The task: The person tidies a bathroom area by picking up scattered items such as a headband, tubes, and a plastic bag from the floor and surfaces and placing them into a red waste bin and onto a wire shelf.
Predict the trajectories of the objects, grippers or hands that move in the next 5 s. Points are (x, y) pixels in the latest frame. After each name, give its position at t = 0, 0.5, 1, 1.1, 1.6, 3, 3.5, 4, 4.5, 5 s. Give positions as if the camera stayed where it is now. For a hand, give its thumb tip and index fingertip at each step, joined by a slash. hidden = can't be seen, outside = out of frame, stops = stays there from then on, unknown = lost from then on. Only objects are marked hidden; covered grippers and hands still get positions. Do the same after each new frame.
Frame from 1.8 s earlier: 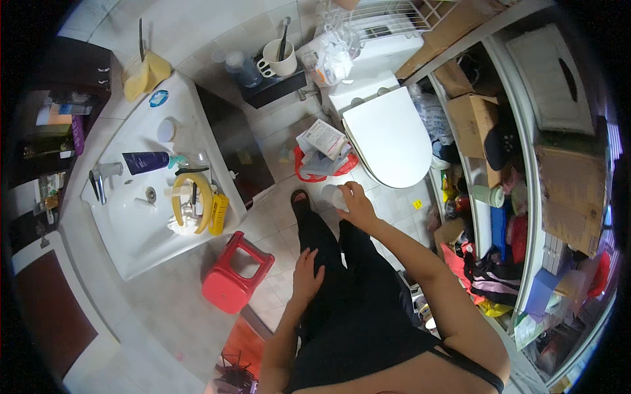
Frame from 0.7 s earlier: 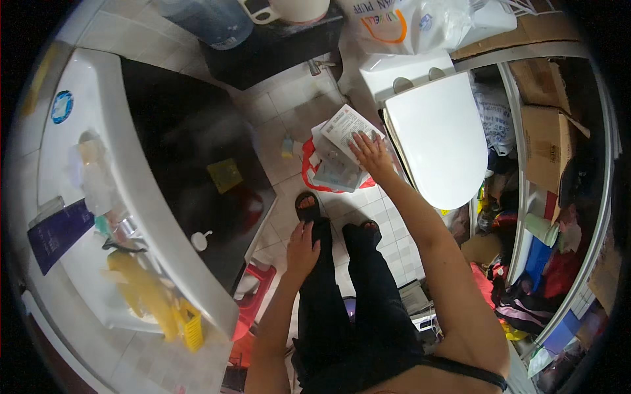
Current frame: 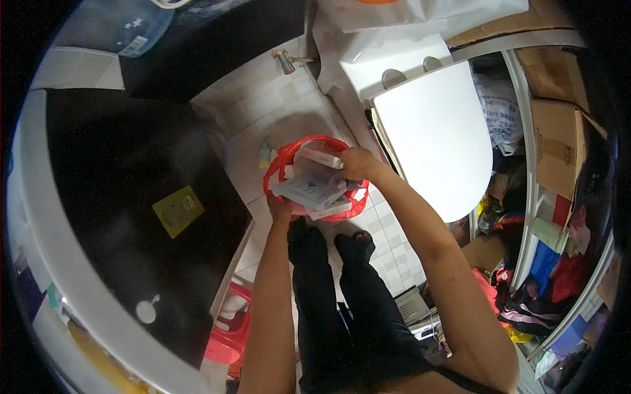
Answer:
red waste bin bag: (315, 179) (312, 180) (308, 183) (327, 180) (320, 213) (348, 200) (341, 205) stops
flat white printed box: (321, 158) (326, 161) (348, 171) stops
yellow headband: (99, 360) (99, 360) (99, 360) (99, 360) (99, 360) (99, 360) (99, 360) (99, 360) (91, 348) hidden
left hand: (278, 191)/(261, 185) (267, 196)/(267, 193) (270, 211)/(270, 206) (272, 210)/(273, 204) (271, 240)/(272, 229) (292, 245)/(276, 230) (319, 374)/(304, 356) (132, 382)/(113, 371) (93, 335)/(83, 321) (119, 341)/(102, 319)
right hand: (334, 174)/(335, 166) (333, 179)/(331, 164) (353, 195)/(351, 197) (360, 189)/(354, 190) (375, 202)/(365, 203) (394, 215)/(403, 200) (408, 248)/(405, 236) (267, 334)/(257, 316) (110, 337)/(95, 304) unknown

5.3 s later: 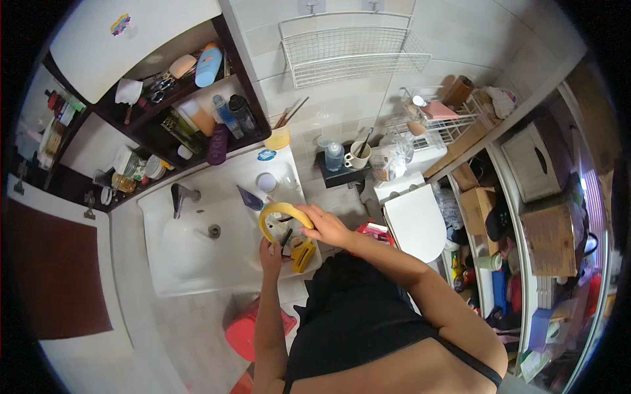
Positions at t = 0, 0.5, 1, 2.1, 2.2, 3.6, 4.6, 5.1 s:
yellow headband: (285, 223) (435, 67) (395, 74) (363, 34) (361, 36) hidden hidden hidden
black and silver makeup brush: (286, 237) (285, 243) (287, 239) (283, 241) (283, 241) (292, 223) (384, 238) hidden
left hand: (277, 243)/(269, 234) (281, 253)/(270, 245) (293, 253)/(281, 244) (282, 248)/(274, 240) (284, 248)/(276, 240) (281, 244)/(286, 236) (288, 252)/(289, 246) (271, 247)/(267, 239)
right hand: (300, 230)/(296, 207) (445, 95)/(467, 82) (415, 85)/(422, 67) (385, 37)/(387, 14) (385, 42)/(384, 16) (306, 208)/(299, 211) (395, 238)/(395, 239) (391, 260)/(390, 262)

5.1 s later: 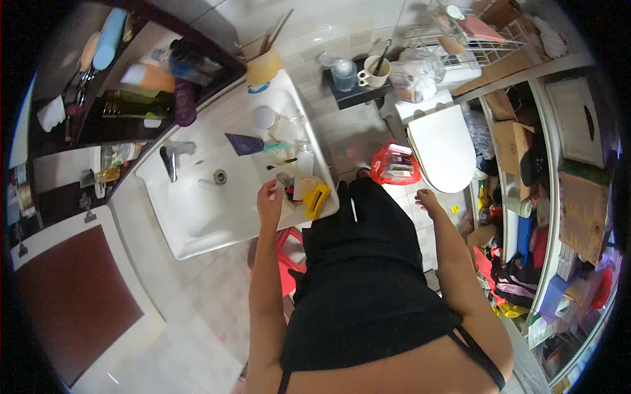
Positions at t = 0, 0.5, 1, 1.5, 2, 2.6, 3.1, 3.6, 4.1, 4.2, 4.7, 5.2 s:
long black hair clip: (282, 164) (278, 163) (256, 182) (291, 173) outside outside outside stops
cream comb: (281, 158) (281, 158) (281, 158) (281, 158) (281, 158) (281, 158) (281, 158) (282, 164) (271, 173) (276, 170) (326, 34) outside
left hand: (280, 188)/(275, 179) (273, 176)/(269, 169) (269, 189)/(274, 185) (305, 175)/(309, 161) (311, 184)/(312, 170) (297, 198)/(301, 188) (285, 182)/(279, 174) (272, 159)/(270, 160) (252, 176)/(255, 172) (255, 176)/(257, 169) (303, 187)/(306, 184) (299, 193)/(301, 188)
right hand: (417, 190)/(416, 191) (409, 201)/(411, 200) (359, 183)/(358, 175) (317, 178)/(313, 163) outside outside (332, 68)/(332, 56) (365, 151)/(365, 144) (311, 176)/(310, 171) (314, 173)/(311, 174) (370, 84)/(370, 73) outside

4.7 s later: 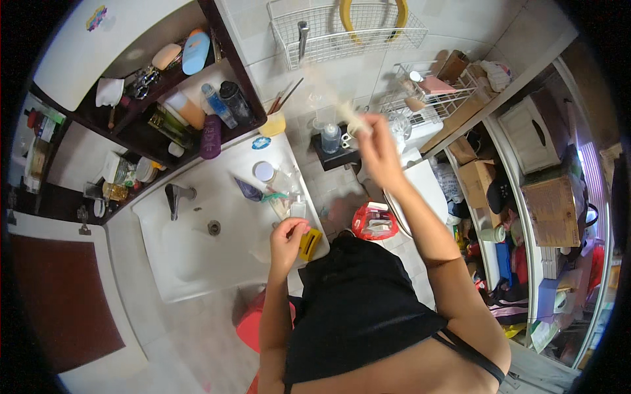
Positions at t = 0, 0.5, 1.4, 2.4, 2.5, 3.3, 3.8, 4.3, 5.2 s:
cream comb: (333, 97) (336, 14) (323, 20) hidden hidden hidden hidden hidden hidden
green hair clip: (275, 197) (275, 197) (275, 197) (283, 197) (284, 201) (365, 19) (331, 42) stops
pink hair clip: (277, 194) (277, 194) (277, 194) (277, 194) (277, 194) (277, 194) (277, 194) (277, 194) (270, 226)
clear plastic bag: (288, 180) (288, 180) (288, 180) (288, 180) (288, 180) (288, 180) (288, 180) (292, 185) (277, 218)
left hand: (303, 223)/(305, 222) (297, 232)/(299, 229) (297, 238)/(300, 235) (277, 203)/(274, 191) (279, 205)/(275, 196) (290, 204)/(288, 194) (291, 227)/(292, 220) (287, 251)/(287, 244) (264, 234)/(275, 230)
right hand: (360, 132)/(360, 125) (372, 14)/(370, 12) (334, 9)/(340, 9) (346, 165)/(344, 162) (358, 165)/(357, 162) (369, 51)/(377, 37) (307, 125)/(309, 123) (299, 206)/(295, 202) (285, 234)/(281, 234)

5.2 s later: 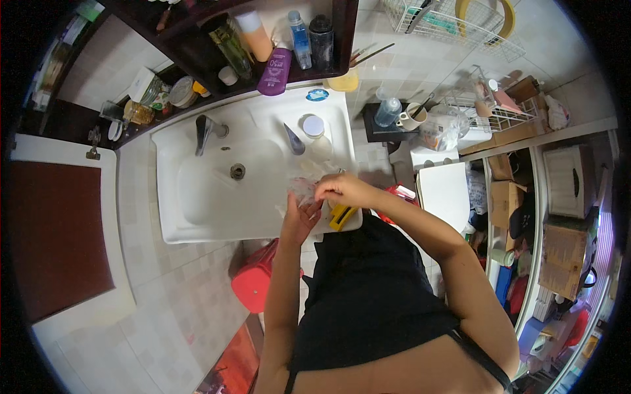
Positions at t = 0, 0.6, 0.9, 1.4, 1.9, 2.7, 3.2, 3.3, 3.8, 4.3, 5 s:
pink hair clip: (307, 186) (317, 182) (331, 179) (450, 1) hidden hidden hidden hidden hidden hidden hidden
clear plastic bag: (311, 178) (318, 176) (325, 166) (308, 164) (338, 181) (408, 202) (408, 202) hidden hidden hidden hidden
white tube with silver cap: (336, 181) (336, 181) (336, 181) (336, 181) (336, 181) (336, 181) (329, 185) (326, 187) (349, 184) (371, 193) (423, 227)
left hand: (297, 193)/(308, 191) (324, 194)/(327, 188) (324, 190)/(326, 182) (313, 188)/(314, 177) (347, 201)/(350, 193) (345, 214)/(344, 208) (326, 196)/(316, 192) (324, 193)/(316, 193) (340, 188)/(337, 191) (369, 198)/(361, 196) (356, 218)/(353, 213)
right hand: (323, 199)/(319, 198) (348, 186)/(348, 177) (362, 183)/(364, 177) (491, 33)/(490, 27) (392, 178)/(387, 144) (415, 217)/(423, 219) (398, 208)/(402, 203) (395, 203)/(398, 199) (365, 176)/(364, 159) (386, 182)/(389, 180) (424, 219)/(427, 227)

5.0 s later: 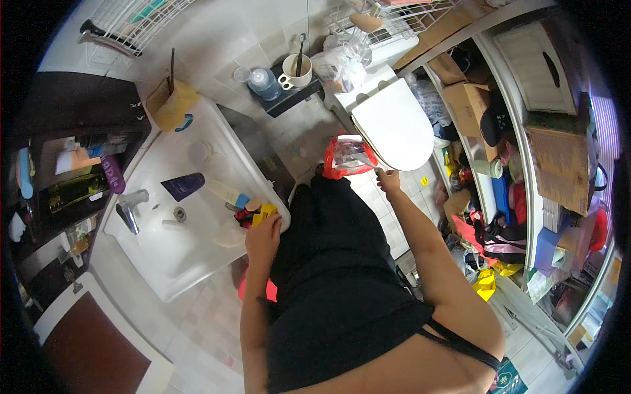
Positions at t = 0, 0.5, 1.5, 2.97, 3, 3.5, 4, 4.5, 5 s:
red waste bin bag: (350, 157) (349, 155) (286, 222) stops
cream tube with blue cap: (228, 194) (228, 194) (230, 190) (251, 201) (250, 202) (260, 193) (254, 207) (250, 213) (251, 187)
blue tube cap: (242, 201) (242, 201) (239, 192) (219, 222) (219, 223) (216, 221) (221, 219) (222, 219) (234, 187)
left hand: (279, 221)/(276, 216) (278, 236)/(275, 231) (230, 200)/(228, 187) (214, 222)/(214, 209) (215, 224)/(216, 210) (196, 216)/(224, 221) (232, 225)/(214, 201) (219, 226)/(213, 204) (249, 221)/(240, 207)
right hand: (374, 167)/(384, 172) (360, 167)/(370, 158) (357, 187)/(359, 183) (275, 201)/(267, 184) (275, 201)/(267, 184) (276, 196)/(266, 178) (277, 198)/(277, 206) (267, 213)/(273, 213) (261, 198)/(272, 194)

